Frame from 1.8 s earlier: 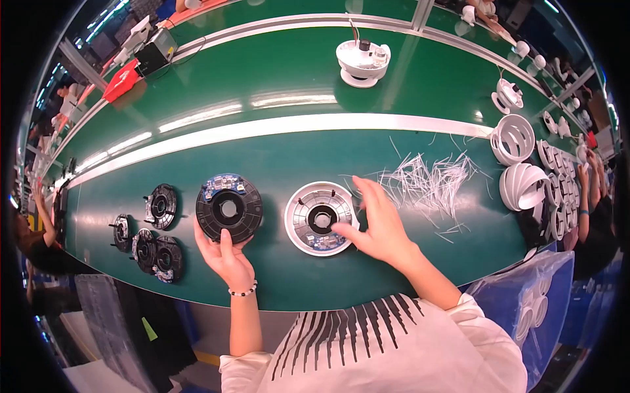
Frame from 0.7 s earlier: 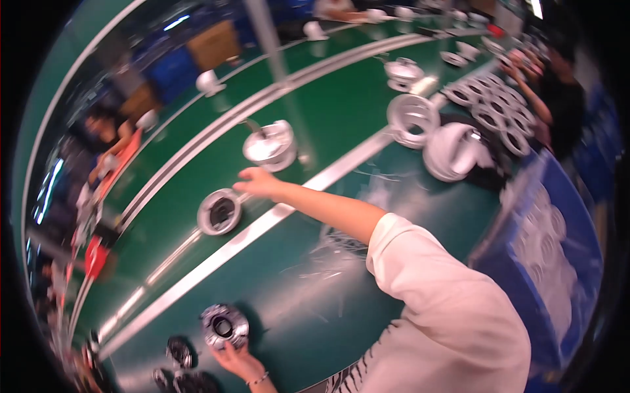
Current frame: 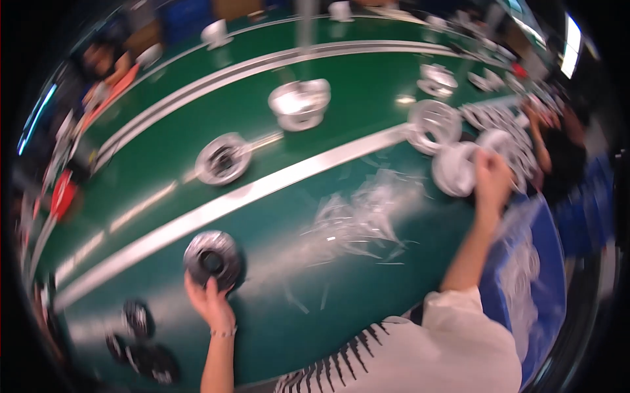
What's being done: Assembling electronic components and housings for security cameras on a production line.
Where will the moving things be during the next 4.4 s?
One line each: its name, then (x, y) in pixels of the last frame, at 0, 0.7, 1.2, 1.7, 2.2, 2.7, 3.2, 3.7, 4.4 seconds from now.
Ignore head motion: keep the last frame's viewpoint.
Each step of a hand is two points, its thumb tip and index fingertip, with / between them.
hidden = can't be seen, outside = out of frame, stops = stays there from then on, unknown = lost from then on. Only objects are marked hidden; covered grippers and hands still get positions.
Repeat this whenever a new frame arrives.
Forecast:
black disc with circuit board: (212, 261) (201, 271) (250, 284) (243, 296) (242, 296) (242, 295) (225, 204) (295, 140) (295, 140)
white housing ring: (497, 152) (289, 312) (258, 279) (245, 296) (241, 295) (242, 296) (226, 201) (295, 138) (295, 138)
white housing ring: (457, 169) (457, 169) (457, 169) (457, 169) (457, 169) (457, 169) (457, 169) (466, 168) (281, 319)
left hand: (211, 279)/(190, 266) (215, 276)/(197, 262) (243, 282)/(238, 262) (222, 274)/(249, 264) (218, 276)/(246, 262) (236, 298)/(251, 266) (195, 197)/(209, 186) (158, 194)/(153, 192) (136, 310)/(118, 302)
right hand: (482, 151)/(483, 160) (314, 342)/(279, 297) (271, 317)/(273, 237) (265, 334)/(246, 257) (260, 327)/(232, 262) (250, 322)/(249, 251) (371, 192)/(390, 164) (456, 153)/(467, 159) (314, 344)/(312, 339)

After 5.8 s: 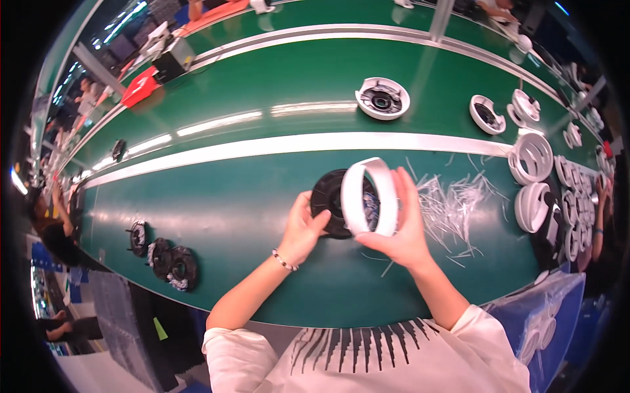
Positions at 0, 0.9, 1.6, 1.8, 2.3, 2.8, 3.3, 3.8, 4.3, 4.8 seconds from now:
black disc with circuit board: (344, 203) (347, 226) (335, 224) (337, 223) (344, 222) (383, 197) (343, 95) (363, 93) stops
white housing ring: (370, 199) (348, 228) (335, 223) (337, 223) (353, 216) (386, 193) (344, 94) (364, 91) stops
black disc with circuit board: (181, 268) (181, 268) (181, 268) (181, 268) (181, 268) (181, 268) (181, 268) (186, 265) (252, 229) (241, 235)
left hand: (329, 212)/(325, 193) (294, 204)/(352, 202) (306, 222)/(340, 205) (309, 221)/(341, 203) (312, 200)/(344, 196) (345, 179)/(375, 192) (325, 92)/(318, 96) (180, 264)/(170, 257) (270, 234)/(255, 219) (246, 230)/(238, 199)
right hand: (359, 238)/(401, 169) (335, 267)/(376, 195) (320, 260)/(365, 188) (322, 257)/(366, 190) (352, 257)/(350, 221) (404, 239)/(423, 204) (469, 250)/(498, 232) (443, 238)/(457, 212) (478, 243)/(490, 225) (526, 183)/(536, 187)

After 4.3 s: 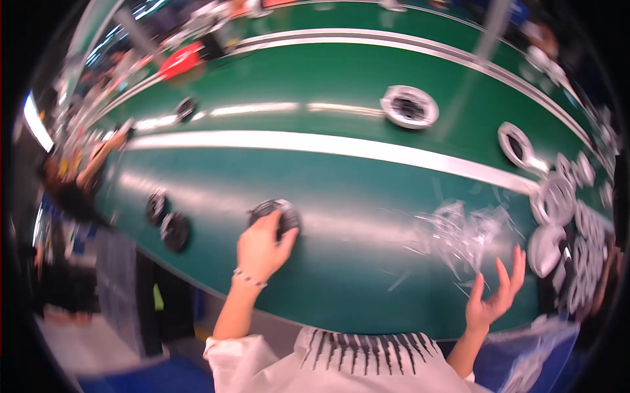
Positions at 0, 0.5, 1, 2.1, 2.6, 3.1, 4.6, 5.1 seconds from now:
black disc with circuit board: (275, 222) (263, 226) (302, 206) (348, 221) (361, 239) (360, 241) (376, 111) (376, 111)
white housing ring: (547, 251) (542, 239) hidden (380, 235) (367, 240) (362, 243) (377, 110) (377, 110)
black disc with circuit board: (185, 109) (185, 109) (185, 109) (185, 109) (185, 109) (185, 109) (185, 109) (281, 102)
white housing ring: hidden hidden (543, 253) (543, 253) (543, 253) (543, 253) hidden (569, 265)
left hand: (292, 230)/(279, 213) (268, 222)/(266, 191) (293, 203)/(289, 193) (334, 218)/(336, 200) (338, 212)/(369, 216) (321, 209)/(370, 219) (314, 84)/(311, 83) (279, 84)/(263, 84)
right hand: (486, 274)/(500, 259) (542, 224)/(551, 230) unknown

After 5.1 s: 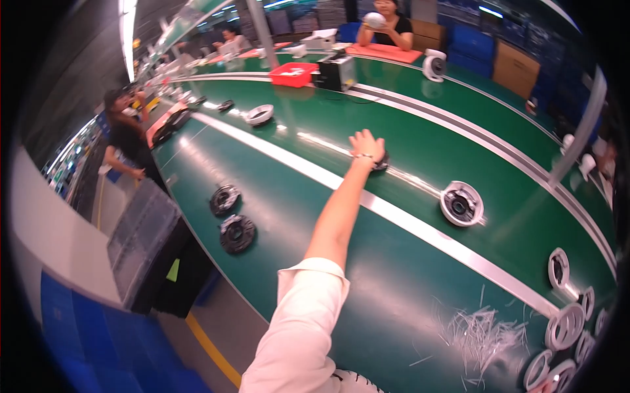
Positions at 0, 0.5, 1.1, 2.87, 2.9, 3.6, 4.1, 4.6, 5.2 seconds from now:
black disc with circuit board: (375, 158) (396, 166) (380, 248) (444, 327) (440, 328) (435, 321) (430, 322) (425, 319) (422, 327)
white housing ring: hidden (403, 339) (402, 340) (449, 330) (445, 331) (441, 328) (431, 328) (427, 320) (424, 329)
left hand: (381, 141)/(365, 134) (377, 166)/(368, 155) (356, 248)/(356, 250) (397, 280)/(436, 305) (397, 276)/(435, 304) (396, 285)/(430, 298) (401, 292)/(427, 292) (394, 283)/(427, 295) (397, 303)/(421, 312)
right hand: (550, 376)/(551, 379) (388, 370)/(390, 366) (371, 366)/(395, 318) (401, 358)/(479, 306) (396, 359)/(473, 305) (404, 365)/(466, 297) (395, 364)/(451, 306) (394, 353)/(439, 294) (388, 357)/(433, 304)

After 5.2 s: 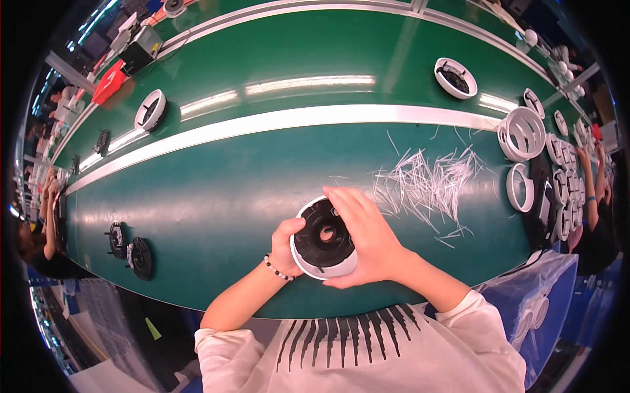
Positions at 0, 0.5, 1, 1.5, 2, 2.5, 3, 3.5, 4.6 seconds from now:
black disc with circuit board: (326, 234) (351, 214) (352, 207) (366, 218) (377, 199) (297, 58) (375, 62) stops
white housing ring: (326, 237) (354, 211) (358, 207) (371, 215) (381, 197) (297, 54) (376, 60) stops
black disc with circuit board: (150, 110) (150, 110) (150, 110) (150, 110) (150, 110) (150, 110) (150, 110) (226, 77) (361, 178)
white housing ring: (150, 110) (150, 110) (150, 110) (150, 110) (150, 110) (150, 110) (150, 110) (225, 75) (359, 176)
left hand: (295, 215)/(334, 205) (302, 172)/(348, 183) (322, 174)/(356, 192) (343, 190)/(349, 222) (348, 163)/(363, 207) (294, 63)/(315, 86) (198, 70)/(179, 68) (217, 90)/(219, 81) (277, 142)/(343, 138)
right hand: (332, 276)/(329, 194) (365, 240)/(358, 230) (374, 232)/(374, 211) (386, 239)/(380, 228) (397, 219)/(390, 206) (508, 211)/(522, 200) (520, 212)/(528, 199) (489, 207)/(499, 192) (339, 239)/(380, 143)

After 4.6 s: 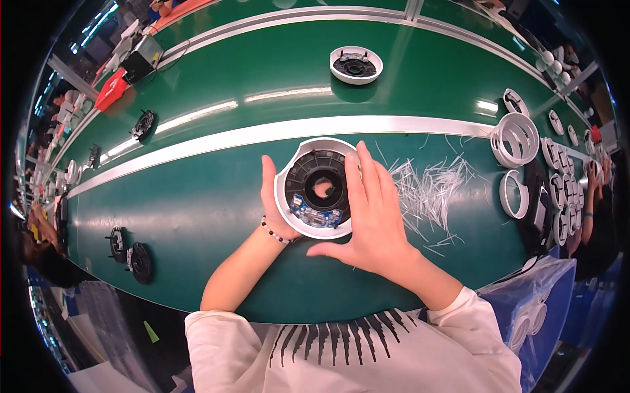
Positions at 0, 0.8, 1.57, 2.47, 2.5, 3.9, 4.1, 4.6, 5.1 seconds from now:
black disc with circuit board: (321, 189) (237, 191) (114, 253) (99, 283) (98, 287) (98, 278) (110, 270) (96, 283) (96, 283)
white housing ring: (319, 188) (328, 155) (80, 238) (54, 272) (54, 276) (74, 283) (84, 280) (98, 281) (97, 284)
left hand: (263, 155)/(327, 151) (230, 170)/(270, 141) (138, 246)/(156, 204) (124, 270)/(123, 241) (123, 271)/(122, 244) (118, 266)/(127, 228) (126, 267)/(133, 236) (129, 258)/(135, 225) (125, 268)/(137, 223)
right hand: (323, 248)/(357, 154) (396, 177)/(369, 124) (182, 181)/(187, 164) (81, 192)/(102, 207) (80, 196)/(101, 209) (149, 278)/(139, 190) (156, 282)/(137, 199) (163, 286)/(130, 215) (174, 287)/(128, 213)

